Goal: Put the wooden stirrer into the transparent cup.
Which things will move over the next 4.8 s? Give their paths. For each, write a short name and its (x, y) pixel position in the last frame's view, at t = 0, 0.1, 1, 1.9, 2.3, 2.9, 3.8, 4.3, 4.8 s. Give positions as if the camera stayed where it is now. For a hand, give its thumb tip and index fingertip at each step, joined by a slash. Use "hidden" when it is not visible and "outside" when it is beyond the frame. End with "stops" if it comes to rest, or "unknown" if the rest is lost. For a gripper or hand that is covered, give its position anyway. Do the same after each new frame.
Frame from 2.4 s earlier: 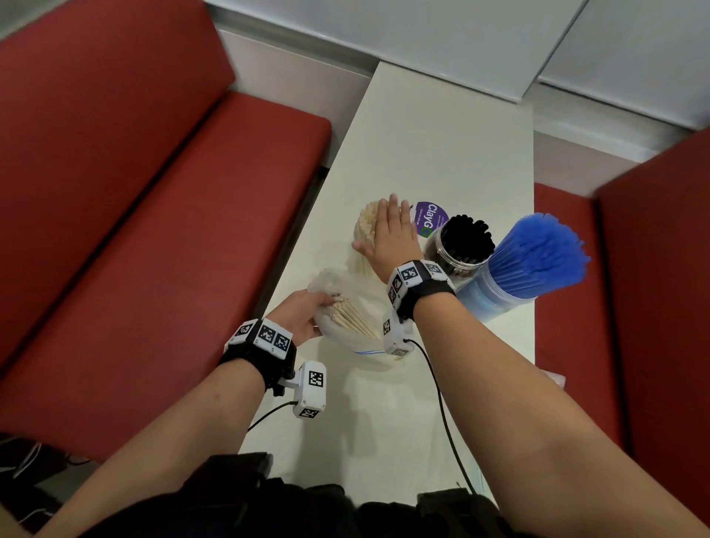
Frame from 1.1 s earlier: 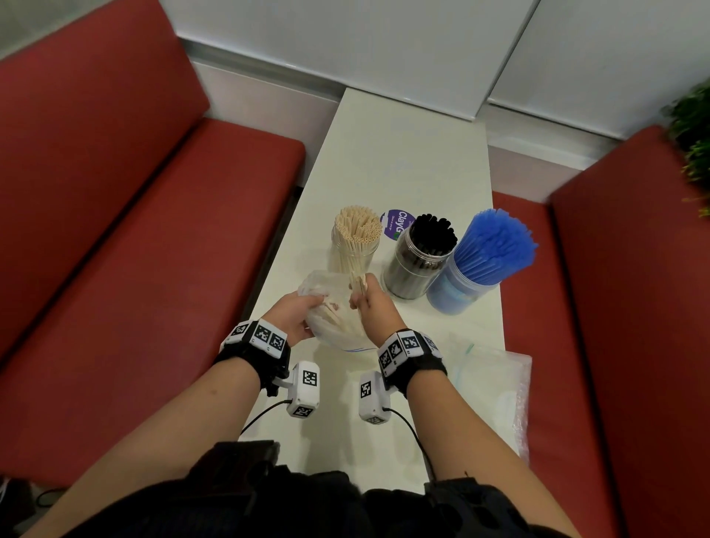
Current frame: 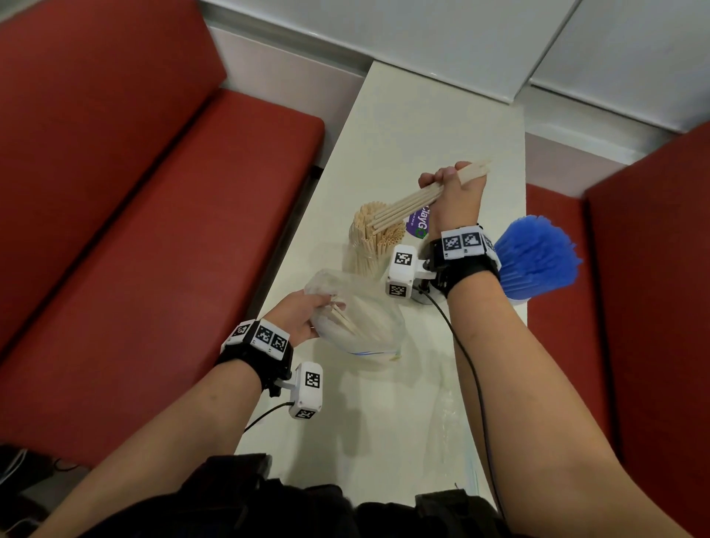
clear zip bag: (357, 316) (357, 316) (352, 317) (355, 318) (353, 318) (352, 319) (346, 319) (349, 314) (351, 330)
bunch of wooden stirrers: (428, 195) (433, 193) (413, 187) (430, 195) (413, 189) (403, 202) hidden hidden hidden
small bunch of wooden stirrers: (347, 322) (348, 321) (346, 322) (345, 324) (346, 323) (345, 325) (345, 326) (360, 323) (376, 321)
left hand: (334, 297)/(337, 295) (335, 297)/(337, 293) (331, 299)/(336, 295) (331, 300)/(336, 297) (330, 300)/(336, 296) (332, 301)/(336, 297) (333, 301)/(336, 296) (341, 302)/(347, 300) (338, 312)/(345, 300)
right hand: (448, 180)/(457, 170) (457, 176)/(464, 167) (426, 167)/(427, 163) (451, 176)/(454, 168) (426, 167)/(426, 163) (405, 185)/(398, 189) (353, 233)/(380, 199) (346, 332)/(347, 306) (347, 342)/(353, 330)

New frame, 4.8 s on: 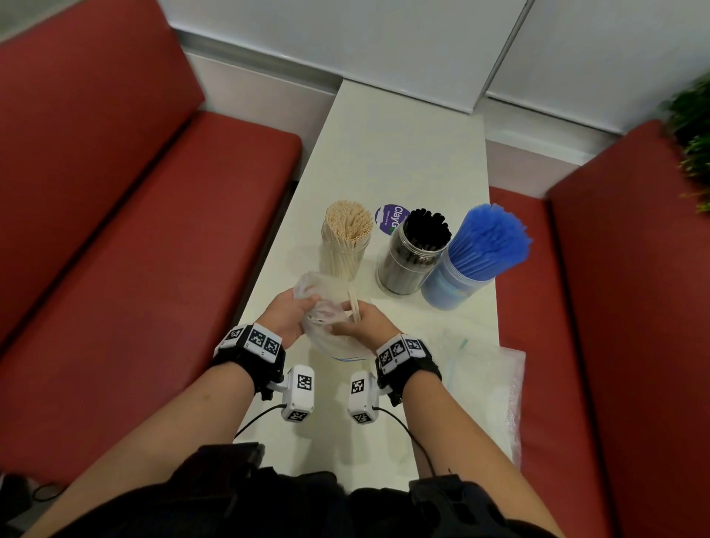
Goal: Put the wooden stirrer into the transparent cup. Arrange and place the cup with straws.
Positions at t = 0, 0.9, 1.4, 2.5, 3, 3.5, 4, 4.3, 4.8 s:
clear zip bag: (331, 316) (337, 318) (332, 319) (328, 322) (332, 308) (348, 328) (355, 318) (355, 310) (391, 271)
small bunch of wooden stirrers: (353, 306) (380, 192) (385, 200) hidden hidden hidden hidden hidden hidden
left hand: (317, 299)/(324, 290) (317, 301)/(322, 295) (312, 301)/(317, 297) (313, 300)/(317, 296) (326, 292)/(329, 284) (323, 286)/(333, 302) (308, 299)/(295, 305) (287, 275)/(289, 282) (389, 295)/(392, 283)
right hand: (327, 327)/(333, 317) (363, 192)/(366, 208) (375, 196)/(380, 205) (319, 219)/(340, 185) (354, 285)/(345, 270) (388, 345)/(392, 345) (405, 327)/(415, 316) (423, 326)/(422, 311) (416, 259)/(417, 258)

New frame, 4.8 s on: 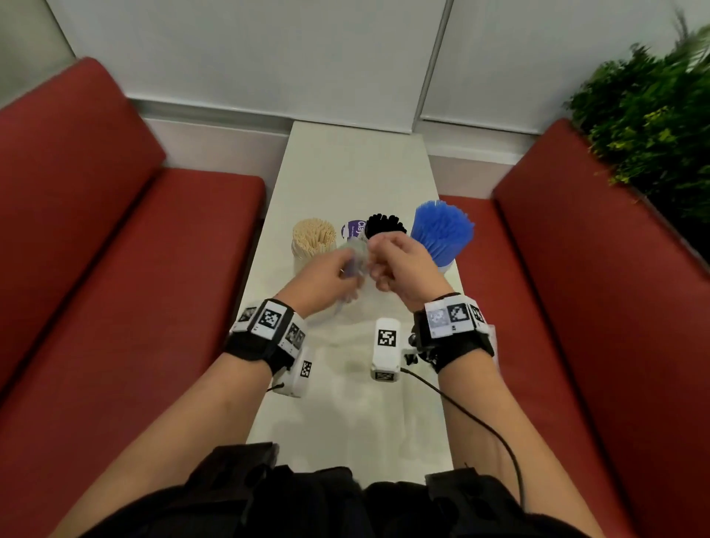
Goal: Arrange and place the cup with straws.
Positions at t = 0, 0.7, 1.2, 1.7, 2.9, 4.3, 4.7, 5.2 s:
clear zip bag: (355, 261) (377, 259) (380, 255) (343, 241) (363, 237) (374, 251) (362, 287) (363, 278)
left hand: (357, 282)/(359, 272) (291, 206)/(306, 209) (335, 244)/(343, 241) (285, 194)/(297, 192) (308, 216)/(309, 211) (350, 212)/(347, 209) (287, 249)/(301, 241) (402, 262)/(388, 233)
right hand: (373, 245)/(374, 244) (472, 214)/(470, 212) (464, 225)/(473, 215) (378, 256)/(382, 266) (427, 216)/(434, 219) (409, 222)/(415, 221) (449, 265)/(440, 256) (405, 230)/(403, 223)

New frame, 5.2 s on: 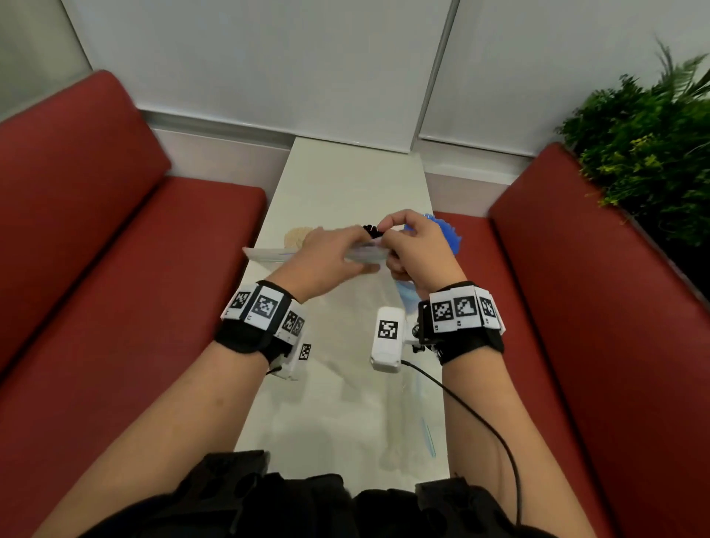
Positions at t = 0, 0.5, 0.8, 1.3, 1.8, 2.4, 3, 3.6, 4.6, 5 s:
clear zip bag: (344, 283) (342, 286) (351, 269) (342, 297) (329, 278) (359, 268) (344, 271) (374, 280) (466, 321) (439, 380)
flat clear zip bag: (419, 416) (419, 416) (419, 416) (419, 416) (419, 416) (419, 416) (419, 416) (419, 416) (419, 416) (454, 381)
left hand: (382, 268)/(371, 241) (281, 175)/(272, 217) (275, 192)/(279, 222) (340, 212)/(341, 222) (265, 175)/(259, 205) (313, 239)/(317, 238) (295, 255)/(301, 244) (272, 210)/(308, 229) (451, 323)/(454, 317) (427, 382)/(391, 356)
right hand: (385, 238)/(383, 231) (429, 268)/(429, 262) (445, 237)/(441, 236) (373, 241)/(379, 226) (414, 254)/(411, 261) (468, 207)/(454, 213) (409, 271)/(400, 266) (444, 311)/(451, 303) (480, 329)/(478, 332) (450, 385)/(493, 376)

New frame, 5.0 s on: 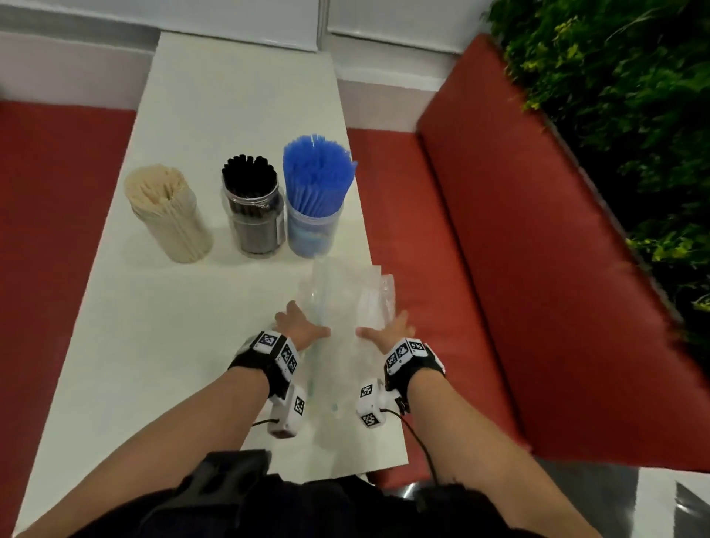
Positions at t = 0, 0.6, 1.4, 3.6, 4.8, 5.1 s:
clear zip bag: (346, 327) (282, 329) outside (105, 415) hidden hidden
flat clear zip bag: (351, 333) (289, 340) outside hidden hidden hidden
left hand: (331, 332)/(295, 309) (257, 343)/(267, 331) outside/(9, 372) (113, 430)/(122, 425) (279, 248)/(281, 233) (320, 248)/(304, 205)
right hand: (356, 332)/(404, 313) (300, 339)/(288, 324) (2, 351)/outside (107, 416)/(106, 406) (293, 251)/(314, 233) (327, 233)/(342, 186)

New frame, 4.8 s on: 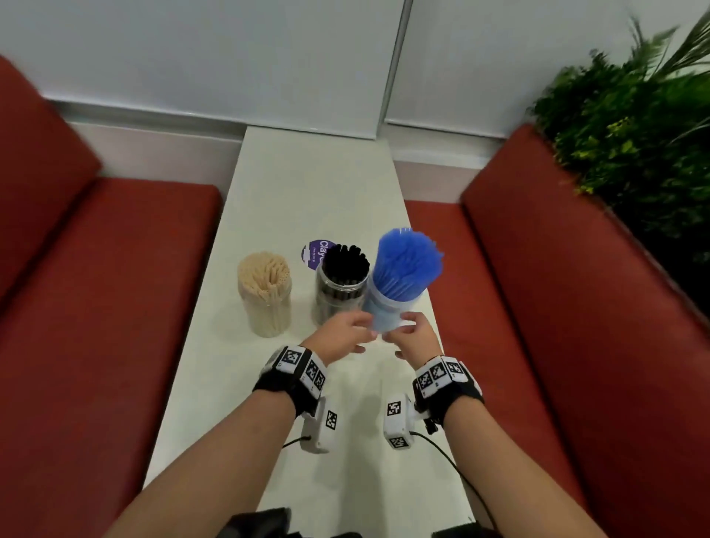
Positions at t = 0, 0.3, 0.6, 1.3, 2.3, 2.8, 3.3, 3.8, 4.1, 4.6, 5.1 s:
cup of blue straws: (401, 278) (406, 274) (407, 261) (404, 231) (406, 218) (412, 212) (399, 221) (400, 223) (404, 221) (415, 214) (414, 221)
left hand: (375, 335)/(372, 318) (406, 332)/(389, 289) (428, 308)/(374, 269) (413, 263)/(372, 236) (405, 243)/(375, 222) (420, 246)/(383, 221) (413, 243)/(384, 217) (423, 244)/(377, 217) (427, 251)/(376, 218) (389, 192)/(390, 195) (383, 187)/(374, 186)
right hand: (384, 336)/(400, 317) (410, 316)/(423, 271) (428, 294)/(429, 267) (393, 266)/(416, 231) (392, 244)/(436, 203) (404, 212)/(449, 166) (397, 211)/(391, 198) (395, 190)/(400, 168) (432, 182)/(432, 169) (407, 249)/(423, 200) (427, 223)/(459, 180)

